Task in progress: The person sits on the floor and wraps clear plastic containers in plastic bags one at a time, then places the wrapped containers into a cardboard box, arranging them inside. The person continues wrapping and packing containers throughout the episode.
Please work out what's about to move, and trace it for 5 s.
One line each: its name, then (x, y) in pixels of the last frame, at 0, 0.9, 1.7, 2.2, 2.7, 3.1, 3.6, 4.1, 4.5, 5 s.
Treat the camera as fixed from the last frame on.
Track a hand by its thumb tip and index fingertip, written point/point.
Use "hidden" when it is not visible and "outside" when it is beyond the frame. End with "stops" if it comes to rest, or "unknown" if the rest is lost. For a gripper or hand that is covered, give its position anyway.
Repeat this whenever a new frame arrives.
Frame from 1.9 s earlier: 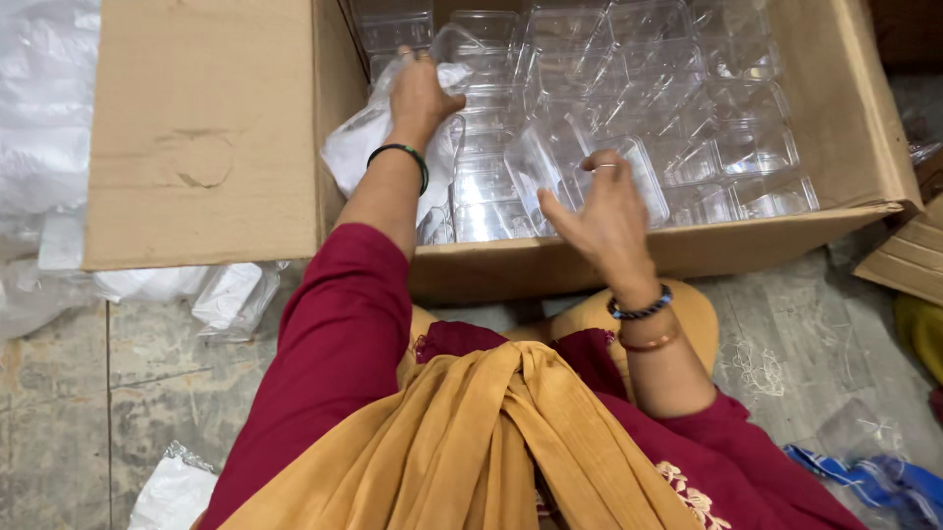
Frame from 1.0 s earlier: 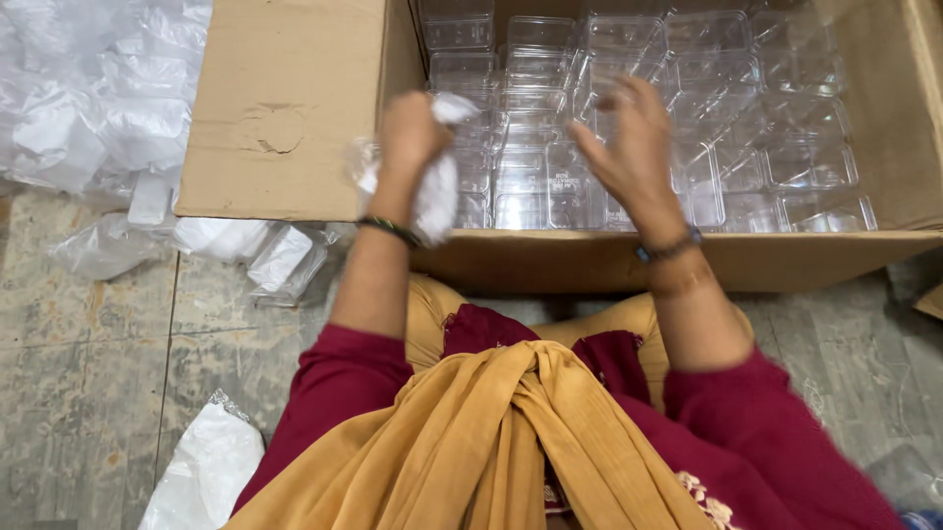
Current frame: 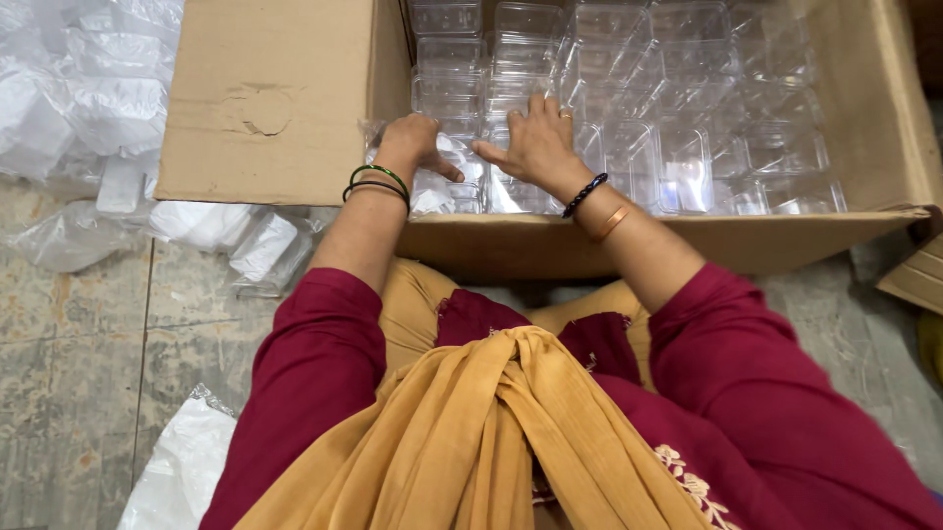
bunch of thin clear plastic bags: (420, 177) (484, 217) (410, 204) (399, 215) (384, 188) (397, 186) (394, 183) (447, 193) (454, 193) (444, 196)
clear plastic container: (446, 155) (550, 113) (523, 160) (523, 160) (523, 160) (523, 160) (523, 160) hidden hidden hidden
clear plastic container: hidden hidden hidden (445, 157) (442, 160) (489, 82) (605, 141) (521, 145) stops
clear plastic container: (446, 18) (446, 18) (446, 18) (446, 18) (446, 18) (446, 18) (446, 18) (446, 18) outside outside
left hand: (457, 185)/(429, 139) (545, 131)/(492, 112) (446, 182)/(430, 169) (452, 197)/(427, 180) (440, 180)/(406, 160) (479, 104)/(458, 85) (417, 66)/(415, 73) (460, 115)/(463, 118) (470, 125)/(465, 123) (459, 126)/(455, 124)
right hand: (473, 148)/(514, 116) (559, 150)/(618, 74) (607, 148)/(623, 136) (597, 161)/(605, 159) (596, 161)/(602, 159) (567, 183)/(596, 120) (617, 144)/(639, 138) (481, 13)/outside (456, 41)/outside (495, 13)/outside

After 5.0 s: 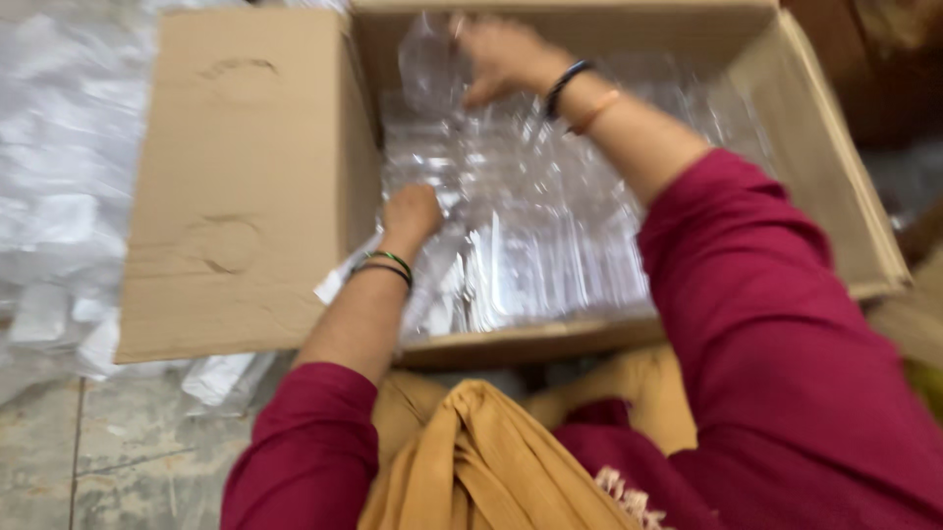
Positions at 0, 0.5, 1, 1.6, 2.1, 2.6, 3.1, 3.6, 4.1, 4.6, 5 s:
bunch of thin clear plastic bags: (420, 280) (415, 283) (399, 284) (398, 288) (404, 292) (388, 292) (398, 294) (411, 302) (418, 305) (422, 288) (424, 285)
clear plastic container: (435, 66) (644, 265) (646, 257) stops
clear plastic container: (567, 85) (567, 85) (567, 85) (564, 85) (566, 92) (622, 157) (703, 249) stops
clear plastic container: hidden hidden hidden hidden hidden hidden (580, 86) (562, 84) (559, 95) (552, 119) (559, 237)
left hand: (431, 208)/(426, 205) (454, 224)/(466, 199) (427, 227)/(429, 210) (414, 233)/(409, 217) (425, 226)/(421, 202) (421, 224)/(419, 204) (453, 236)/(445, 222) (437, 236)/(447, 218) (453, 235)/(475, 213) (443, 226)/(454, 207) (458, 226)/(469, 204)
right hand: (464, 109)/(456, 47) (646, 270)/(697, 227) (584, 129)/(596, 92) (542, 146)/(562, 94) (555, 162)/(556, 103) unknown

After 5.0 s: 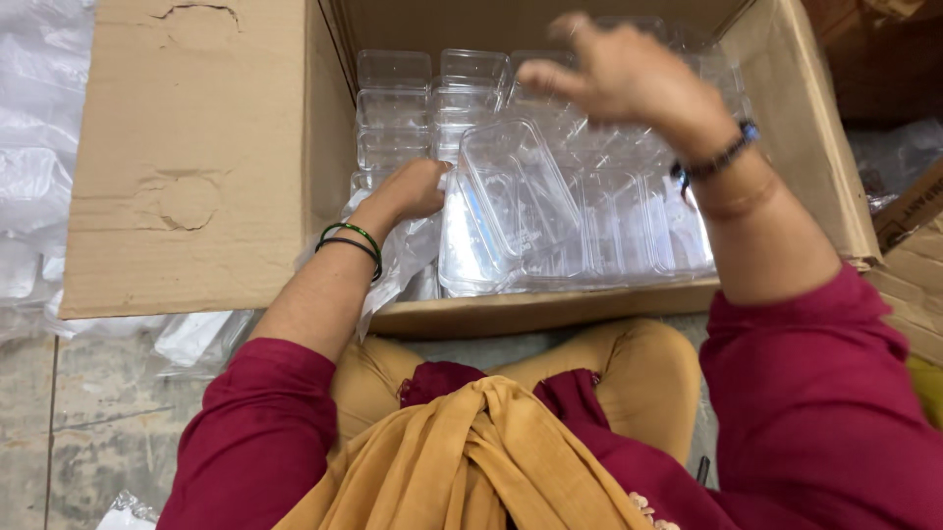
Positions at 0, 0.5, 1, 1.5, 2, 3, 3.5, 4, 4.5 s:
bunch of thin clear plastic bags: (401, 253) (394, 261) (387, 256) (399, 237) (377, 236) (400, 253) (398, 243) (382, 237) (368, 241)
clear plastic container: hidden (541, 111) (543, 117) (596, 209) (584, 206) stops
clear plastic container: hidden hidden hidden hidden (549, 134) (547, 144) (562, 94) (651, 193) (650, 197)
left hand: (436, 194)/(449, 172) (428, 192)/(445, 167) (421, 181)/(430, 168) (446, 116)/(461, 141) (423, 119)/(431, 141) (453, 165)/(438, 181) (444, 156)/(432, 167) (447, 157)/(456, 159) (439, 158)/(449, 157)
right hand: (527, 97)/(563, 42) (541, 165)/(536, 128) (553, 131)/(580, 101) (595, 197)/(612, 165) (569, 176)/(549, 143) (564, 185)/(549, 171) (577, 110)/(592, 60) (674, 179)/(679, 166) (667, 222)/(682, 199)

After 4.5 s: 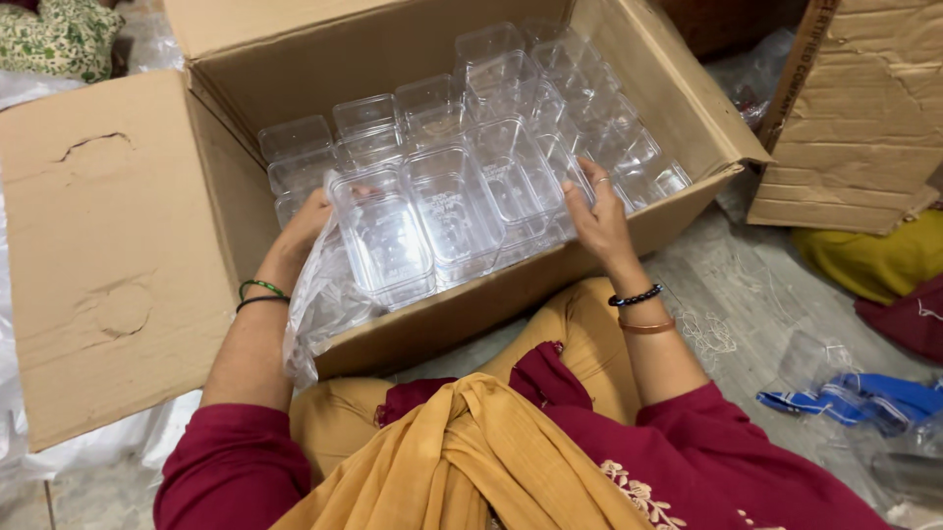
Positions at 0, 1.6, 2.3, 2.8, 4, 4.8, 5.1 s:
bunch of thin clear plastic bags: (321, 294) (306, 329) (302, 323) (310, 319) (303, 245) (308, 322) (284, 328)
clear plastic container: hidden (559, 37) (574, 148) stops
clear plastic container: hidden hidden (503, 114) (619, 41) (370, 212) stops
clear plastic container: (489, 59) (489, 59) (489, 59) (489, 59) (490, 69) (481, 147) (481, 147)
left hand: (361, 200)/(372, 197) (335, 238)/(336, 227) (333, 228)/(323, 226) (340, 224)/(331, 215) (318, 243)/(315, 235) (333, 226)/(326, 221) (311, 233)/(311, 231)
right hand: (573, 188)/(582, 165) (556, 5)/outside (521, 158)/(493, 116) outside/(636, 8) (500, 103)/(474, 44) (510, 80)/(526, 52) (541, 147)/(530, 93)

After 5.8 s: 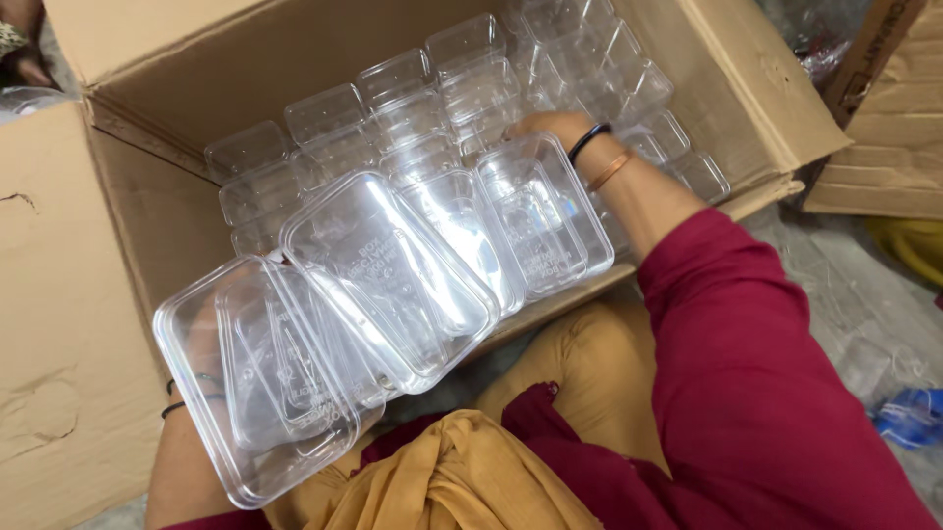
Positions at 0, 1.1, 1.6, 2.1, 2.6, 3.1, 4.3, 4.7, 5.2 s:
bunch of thin clear plastic bags: hidden (277, 347) (277, 352) (278, 356) (232, 339) (309, 427) (346, 494) (362, 511) outside
clear plastic container: hidden hidden (614, 81) (630, 98) (527, 154) (519, 148) (515, 218) stops
left hand: (268, 272)/(274, 268) (297, 242)/(293, 242) (301, 250)/(298, 240) (306, 242)/(310, 213) (196, 230)/(201, 214) (254, 330)/(232, 278) (325, 414)/(306, 388) (321, 447)/(322, 458) (341, 457)/(359, 454)
right hand: (516, 150)/(520, 130) (571, 148)/(582, 129) (599, 96)/(606, 63) (611, 88)/(686, 40) (646, 132)/(615, 100) (644, 191)/(551, 128) (365, 426)/(355, 395) (369, 391)/(367, 387) (389, 440)/(385, 443)

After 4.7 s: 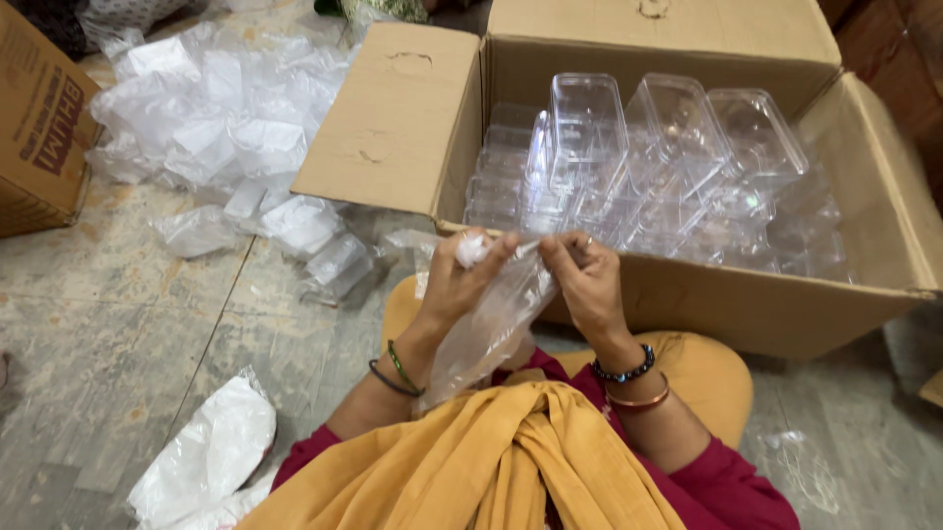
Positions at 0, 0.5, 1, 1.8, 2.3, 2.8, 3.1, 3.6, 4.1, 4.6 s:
bunch of thin clear plastic bags: (486, 317) (496, 333) (476, 343) (520, 195) (381, 366) (367, 441) (335, 425) (316, 289) (445, 313) (461, 314)
clear plastic container: (588, 125) (588, 125) (588, 125) (571, 120) (422, 335) (412, 411) (333, 403) (274, 303) (273, 312) (273, 312)
single clear plastic bag: hidden hidden (527, 308) (545, 83) (422, 321) (420, 397) (331, 389) (274, 303) (273, 312) (273, 312)
left hand: (513, 244)/(496, 260) (527, 251)/(520, 272) (519, 268)/(523, 283) (538, 106)/(541, 101) (401, 307)/(414, 301) (398, 398)/(412, 400) (328, 356)/(331, 365) (309, 275)/(310, 260) (464, 229)/(460, 200) (496, 229)/(487, 258)
right hand: (549, 244)/(544, 245) (571, 251)/(562, 256) (569, 266)/(562, 273) (610, 56)/(625, 62) (470, 288)/(453, 297) (428, 319)/(434, 323) (431, 329)/(433, 321) (444, 301)/(447, 289) (497, 230)/(497, 230) (558, 231)/(555, 229)

